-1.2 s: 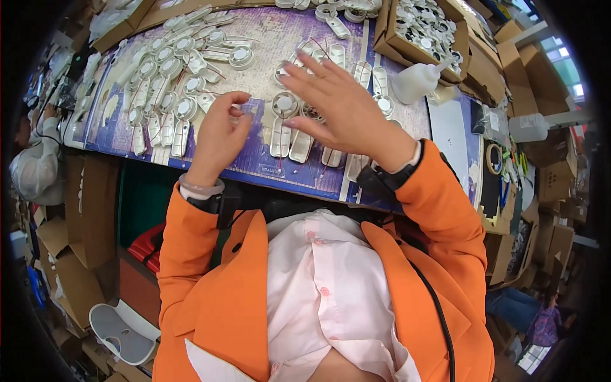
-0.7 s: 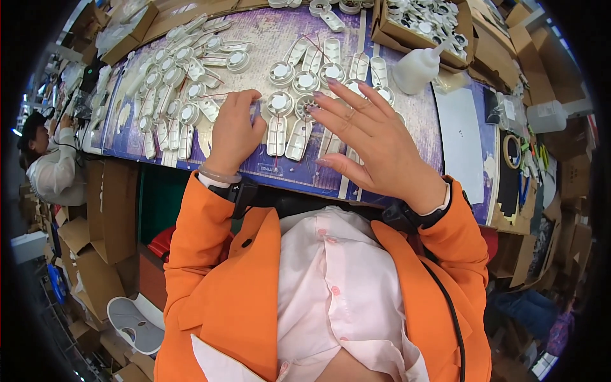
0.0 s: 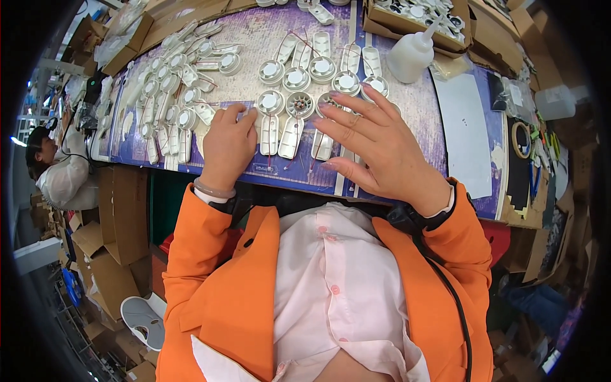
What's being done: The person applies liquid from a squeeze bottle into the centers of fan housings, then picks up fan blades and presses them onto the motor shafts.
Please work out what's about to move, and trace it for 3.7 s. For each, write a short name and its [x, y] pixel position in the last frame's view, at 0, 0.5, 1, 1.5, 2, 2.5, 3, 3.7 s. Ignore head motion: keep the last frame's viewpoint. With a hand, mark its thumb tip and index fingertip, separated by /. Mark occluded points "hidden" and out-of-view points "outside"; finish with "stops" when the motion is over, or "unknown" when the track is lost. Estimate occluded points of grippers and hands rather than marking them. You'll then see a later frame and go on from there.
left hand: [249, 124]/[254, 113] [235, 128]/[246, 110] [246, 113]/[252, 106] [243, 111]/[252, 105] [247, 116]/[248, 109] [246, 118]/[251, 109] [250, 115]/[251, 110] [240, 96]/[242, 93]

